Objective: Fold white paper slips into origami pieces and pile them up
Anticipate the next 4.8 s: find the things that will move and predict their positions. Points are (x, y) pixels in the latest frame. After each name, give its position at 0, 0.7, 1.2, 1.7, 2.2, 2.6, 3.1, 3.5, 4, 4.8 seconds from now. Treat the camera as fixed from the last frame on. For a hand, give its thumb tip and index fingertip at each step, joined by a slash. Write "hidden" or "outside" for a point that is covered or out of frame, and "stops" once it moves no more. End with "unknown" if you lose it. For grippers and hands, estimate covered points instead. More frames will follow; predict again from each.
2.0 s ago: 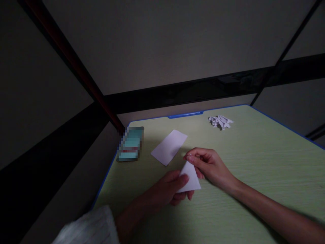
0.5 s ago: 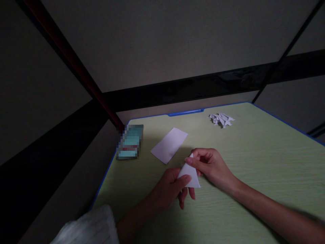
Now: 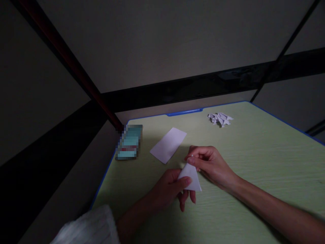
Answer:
creased white paper slip: (191, 177) (192, 180) (189, 177) (189, 176) (189, 177) (189, 176) (189, 175) (183, 169) (185, 171) (180, 189)
left hand: (194, 177)/(193, 189) (197, 179)/(195, 199) (195, 178)/(193, 194) (194, 177)/(194, 194) (196, 179)/(195, 196) (197, 180)/(195, 196) (197, 181)/(194, 194) (194, 172)/(193, 184) (183, 162)/(186, 179) (175, 160)/(174, 172)
right hand: (186, 160)/(189, 164) (186, 160)/(196, 167) (184, 156)/(194, 166) (184, 155)/(195, 168) (183, 157)/(194, 167) (183, 156)/(194, 167) (183, 157)/(194, 167) (182, 157)/(187, 171) (183, 156)/(187, 167) (175, 171)/(180, 183)

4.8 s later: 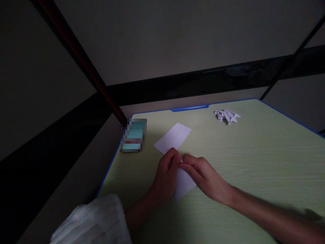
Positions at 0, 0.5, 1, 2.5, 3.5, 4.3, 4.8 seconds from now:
creased white paper slip: (184, 182) (188, 169) (193, 158) (189, 170) (198, 164) (191, 163) (193, 166)
left hand: (180, 154)/(178, 165) (186, 160)/(182, 170) (185, 157)/(180, 169) (186, 163)/(180, 171) (185, 157)/(187, 152) (188, 159)/(186, 166) (190, 164)/(185, 166)
right hand: (180, 164)/(184, 176) (186, 153)/(192, 166) (194, 143)/(197, 156) (187, 156)/(189, 157) (197, 142)/(202, 155) (187, 160)/(188, 159) (191, 157)/(188, 155)

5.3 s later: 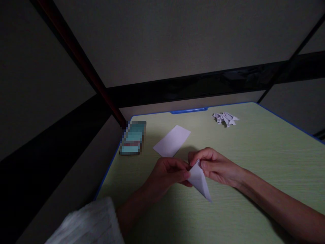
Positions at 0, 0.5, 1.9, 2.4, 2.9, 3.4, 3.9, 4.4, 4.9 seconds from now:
creased white paper slip: (198, 179) (196, 178) (187, 163) (185, 162) (187, 158) (186, 156) (183, 167) (184, 158) (186, 158)
left hand: (191, 175)/(188, 177) (191, 173)/(186, 176) (185, 159)/(186, 171) (186, 158)/(191, 166) (190, 161)/(192, 169) (188, 165)/(190, 174) (179, 158)/(176, 176) (181, 158)/(183, 172) (182, 159)/(175, 174)
right hand: (202, 165)/(192, 165) (196, 165)/(190, 163) (190, 154)/(190, 158) (191, 153)/(192, 158) (193, 151)/(195, 155) (193, 151)/(195, 153) (189, 156)/(193, 162) (191, 152)/(198, 164) (186, 157)/(194, 168)

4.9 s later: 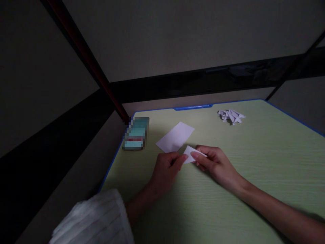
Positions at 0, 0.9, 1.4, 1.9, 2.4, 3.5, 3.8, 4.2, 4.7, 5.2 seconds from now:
creased white paper slip: (190, 155) (187, 167) (191, 155) (191, 153) (188, 160) (190, 153) (190, 153) (183, 153) (190, 165) (192, 169)
left hand: (186, 156)/(179, 170) (187, 156)/(180, 170) (186, 156)/(175, 172) (172, 143)/(177, 162) (184, 158)/(190, 157) (185, 154)/(186, 150) (187, 154)/(187, 151) (182, 148)/(183, 158) (192, 158)/(187, 164) (198, 165)/(194, 172)
right hand: (190, 153)/(198, 165) (192, 159)/(199, 173) (197, 152)/(209, 171) (199, 148)/(207, 169) (194, 150)/(201, 168) (192, 159)/(193, 153) (194, 157)/(192, 156) (194, 161)/(195, 162) (192, 179)/(202, 177) (189, 189)/(203, 182)

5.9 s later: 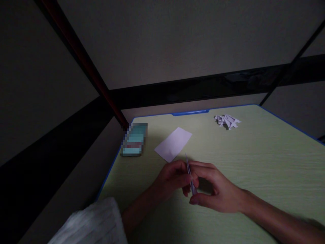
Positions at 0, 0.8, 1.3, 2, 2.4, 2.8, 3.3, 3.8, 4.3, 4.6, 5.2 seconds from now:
creased white paper slip: (191, 178) (194, 171) (188, 165) (190, 183) (190, 182) (186, 167) (195, 164) (194, 176) (187, 168) (185, 171) (189, 177)
left hand: (195, 177)/(192, 181) (181, 176)/(185, 174) (187, 169)/(186, 172) (200, 196)/(179, 188) (194, 187)/(178, 184) (182, 170)/(179, 175) (179, 172)/(173, 173) (191, 171)/(188, 171) (184, 160)/(182, 163) (181, 158)/(180, 164) (185, 165)/(186, 162)
right hand: (187, 200)/(200, 194) (200, 150)/(205, 161) (193, 157)/(203, 161) (191, 186)/(195, 193) (191, 180)/(190, 188) (194, 167)/(194, 169) (209, 143)/(219, 136) (201, 148)/(209, 136) (189, 159)/(197, 164) (188, 163)/(191, 164) (188, 162)/(187, 164)

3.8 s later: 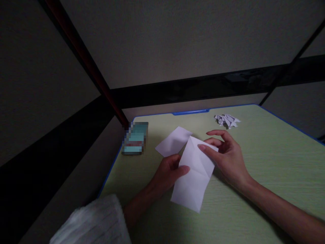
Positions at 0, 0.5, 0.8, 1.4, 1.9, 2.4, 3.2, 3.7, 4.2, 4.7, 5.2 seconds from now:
creased white paper slip: (194, 174) (187, 166) (185, 169) (190, 175) (190, 170) (181, 158) (186, 155) (185, 161) (187, 162) (192, 154) (188, 157)
left hand: (191, 169)/(188, 168) (184, 158)/(182, 161) (182, 156)/(180, 162) (186, 163)/(186, 161) (183, 164)/(185, 154) (176, 156)/(175, 152) (181, 155)/(175, 147) (178, 155)/(175, 151) (179, 157)/(177, 154) (183, 159)/(178, 149) (185, 160)/(183, 156)
right hand: (201, 146)/(209, 135) (190, 157)/(197, 162) (188, 161)/(191, 162) (188, 160)/(187, 162) (190, 158)/(190, 160) (189, 163)/(192, 162) (190, 159)/(183, 157) (187, 163)/(185, 163) (189, 157)/(186, 163) (197, 149)/(191, 156) (206, 147)/(189, 153)

